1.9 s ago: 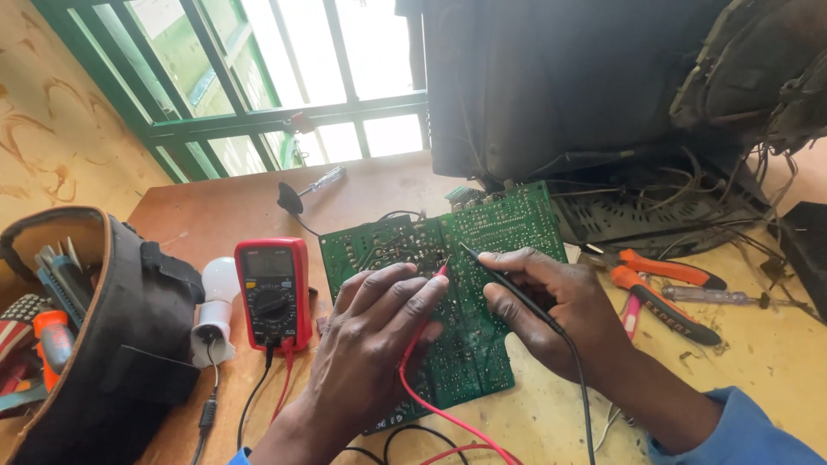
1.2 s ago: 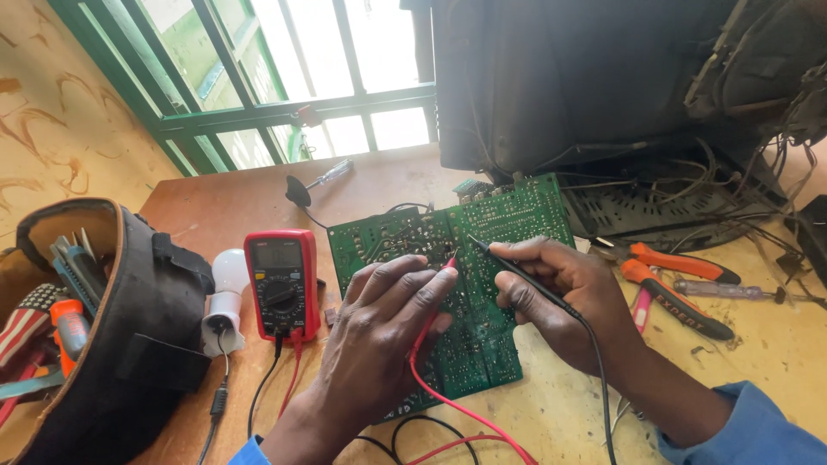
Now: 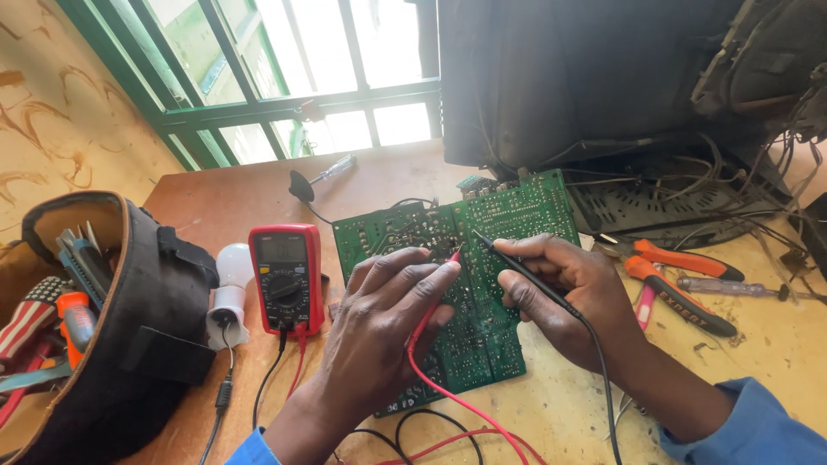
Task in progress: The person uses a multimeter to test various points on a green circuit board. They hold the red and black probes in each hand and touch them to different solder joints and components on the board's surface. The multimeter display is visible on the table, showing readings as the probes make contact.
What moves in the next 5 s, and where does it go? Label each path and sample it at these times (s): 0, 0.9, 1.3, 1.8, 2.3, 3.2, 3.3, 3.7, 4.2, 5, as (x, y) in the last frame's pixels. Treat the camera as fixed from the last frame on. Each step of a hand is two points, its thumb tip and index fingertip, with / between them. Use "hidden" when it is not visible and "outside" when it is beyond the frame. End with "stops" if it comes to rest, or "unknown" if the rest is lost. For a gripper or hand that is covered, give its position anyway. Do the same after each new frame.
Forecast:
black multimeter probe: (527, 274) (524, 277) (521, 280) (496, 318) (511, 287) (503, 299) (537, 285) (539, 277) (541, 297) (543, 288)
left hand: (450, 310)/(455, 266) (450, 310)/(455, 267) (450, 312)/(455, 269) (458, 314)/(468, 274) (454, 308)/(452, 270) (444, 307)/(442, 268) (443, 308)/(443, 277) (447, 306)/(442, 289) (449, 310)/(449, 281) (450, 311)/(451, 284)
right hand: (505, 280)/(494, 253) (502, 280)/(491, 253) (497, 284)/(487, 253) (470, 314)/(475, 302) (498, 287)/(494, 274) (480, 297)/(467, 279) (506, 280)/(493, 271) (518, 274)/(507, 264) (508, 292)/(499, 283) (513, 283)/(506, 273)

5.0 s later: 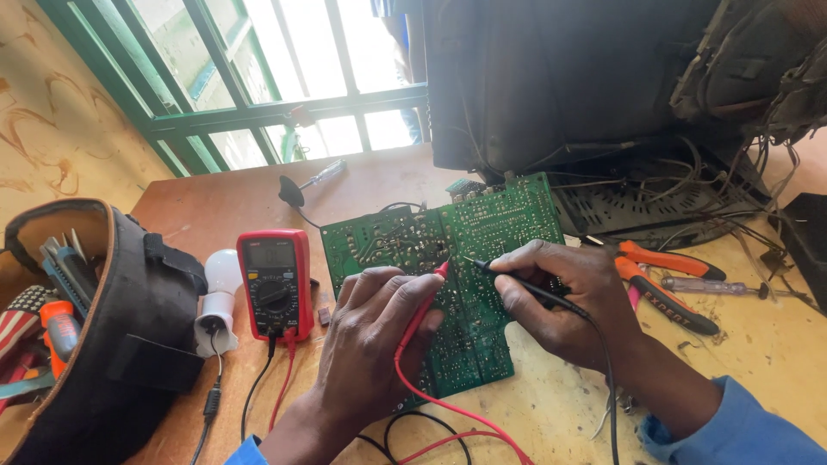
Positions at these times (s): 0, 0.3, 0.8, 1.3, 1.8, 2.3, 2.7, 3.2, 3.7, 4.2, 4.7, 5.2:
red multimeter probe: (425, 304) (425, 303) (424, 302) (424, 299) (425, 299) (424, 304) (423, 298) (424, 284) stops
left hand: (437, 311)/(438, 284) (436, 311)/(439, 282) (437, 312)/(437, 282) (436, 310)/(436, 280) (438, 308)/(441, 280) (441, 306)/(440, 284) (439, 302)/(437, 276) (432, 296)/(439, 260) stops
right hand: (500, 282)/(493, 273) (499, 279)/(493, 273) (496, 283)/(489, 273) (501, 273)/(493, 259) (500, 273)/(493, 265) (499, 276)/(494, 264) (501, 274)/(496, 261) (504, 266)/(497, 257) (502, 272)/(496, 260) stops

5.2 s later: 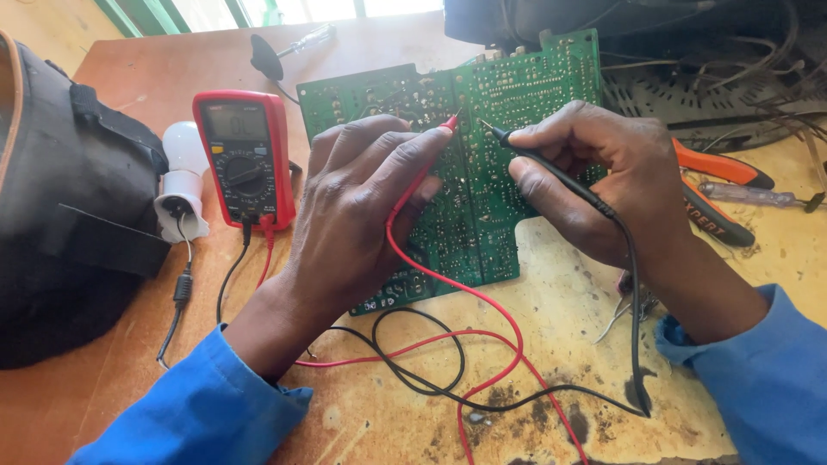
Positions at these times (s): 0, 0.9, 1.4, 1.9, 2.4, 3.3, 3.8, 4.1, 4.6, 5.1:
red multimeter probe: (425, 165) (425, 164) (425, 165) (424, 165) (424, 166) (425, 165) (424, 163) (422, 161) (343, 143) (349, 161)
black multimeter probe: (554, 173) (555, 172) (553, 171) (554, 170) (553, 170) (555, 173) (554, 171) (557, 168) (540, 145) (508, 148)
left hand: (440, 183)/(447, 135) (440, 181)/(447, 134) (440, 181)/(447, 134) (439, 181)/(446, 131) (437, 180)/(448, 132) (436, 179)/(447, 131) (436, 178)/(446, 130) (434, 175)/(445, 129) (362, 132)/(372, 114) (371, 147)/(378, 138)
right hand: (515, 163)/(512, 151) (515, 164)/(513, 150) (514, 163)/(514, 150) (516, 163)/(514, 148) (515, 164)/(513, 148) (516, 166)/(511, 150) (516, 163)/(512, 149) (520, 159)/(511, 143) (522, 148)/(512, 122) (499, 166)/(478, 117)

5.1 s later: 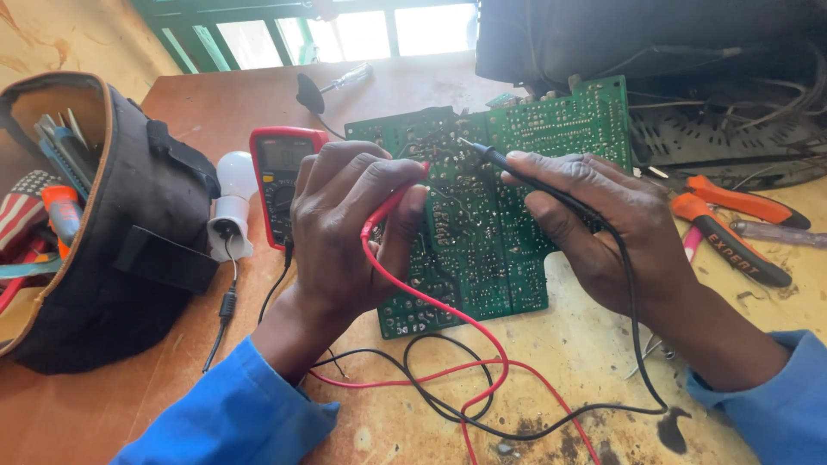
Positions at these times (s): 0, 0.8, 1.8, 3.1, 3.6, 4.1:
red multimeter probe: (395, 198) (405, 201) (406, 207) (435, 235) (438, 237) (443, 242)
black multimeter probe: (543, 187) (507, 192) (512, 189) (565, 209) stops
left hand: (417, 186)/(422, 177) (424, 191)/(428, 179) (423, 191)/(427, 182) (458, 232)/(464, 213) stops
right hand: (534, 204)/(514, 158) (503, 209)/(480, 168) (511, 204)/(485, 167) (532, 209)/(528, 193) stops

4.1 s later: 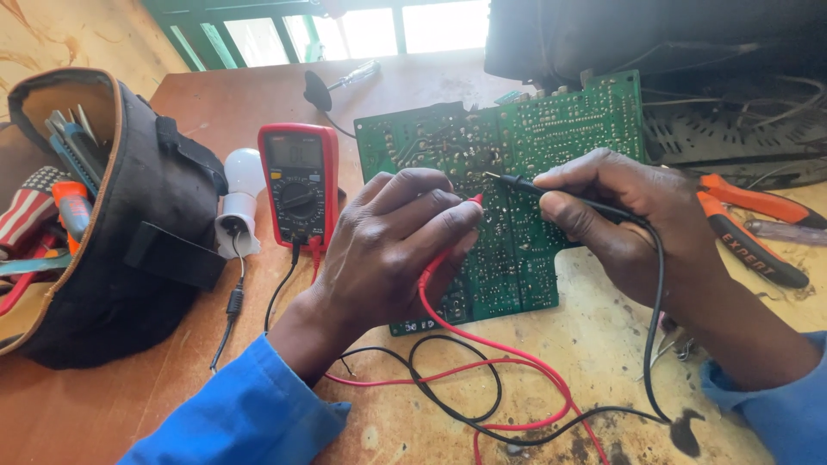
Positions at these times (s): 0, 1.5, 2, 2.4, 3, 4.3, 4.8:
red multimeter probe: (452, 239) (444, 220) (442, 220) (441, 219) (356, 179) (341, 180) (351, 189)
black multimeter probe: (575, 200) (575, 215) (576, 221) (576, 221) (577, 214) (492, 173) (486, 171)
left hand: (467, 225)/(473, 214) (464, 217)/(469, 197) (463, 217)/(468, 198) (463, 216)/(465, 197) (381, 158)/(387, 160) (358, 160)/(367, 169) (369, 168)/(373, 173)
right hand: (547, 202)/(540, 190) (547, 214)/(542, 202) (542, 219)/(540, 207) (544, 220)/(538, 209) (546, 213)/(542, 197) (484, 180)/(465, 151) (474, 181)/(459, 152)

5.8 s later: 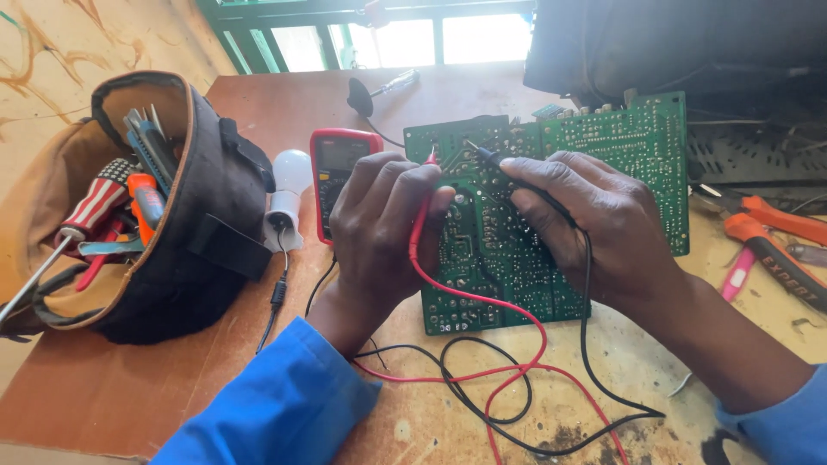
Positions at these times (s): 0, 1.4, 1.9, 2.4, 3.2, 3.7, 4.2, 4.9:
red multimeter probe: (424, 200) (409, 203) (411, 202) (409, 205) (408, 207) stops
black multimeter probe: (529, 186) (532, 191) (533, 192) (537, 203) (531, 205) (531, 203) (531, 215) (530, 220)
left hand: (439, 189)/(437, 185) (428, 197)/(425, 183) (429, 193)/(423, 183) (427, 196)/(422, 189) (426, 196)/(424, 192) (429, 199)/(424, 198) stops
right hand: (518, 195)/(505, 166) (509, 185)/(505, 182) (508, 194)/(507, 181) (514, 204)/(512, 186) (508, 207)/(505, 187) (512, 205)/(509, 186) (510, 218)/(507, 195) (507, 225)/(505, 204)

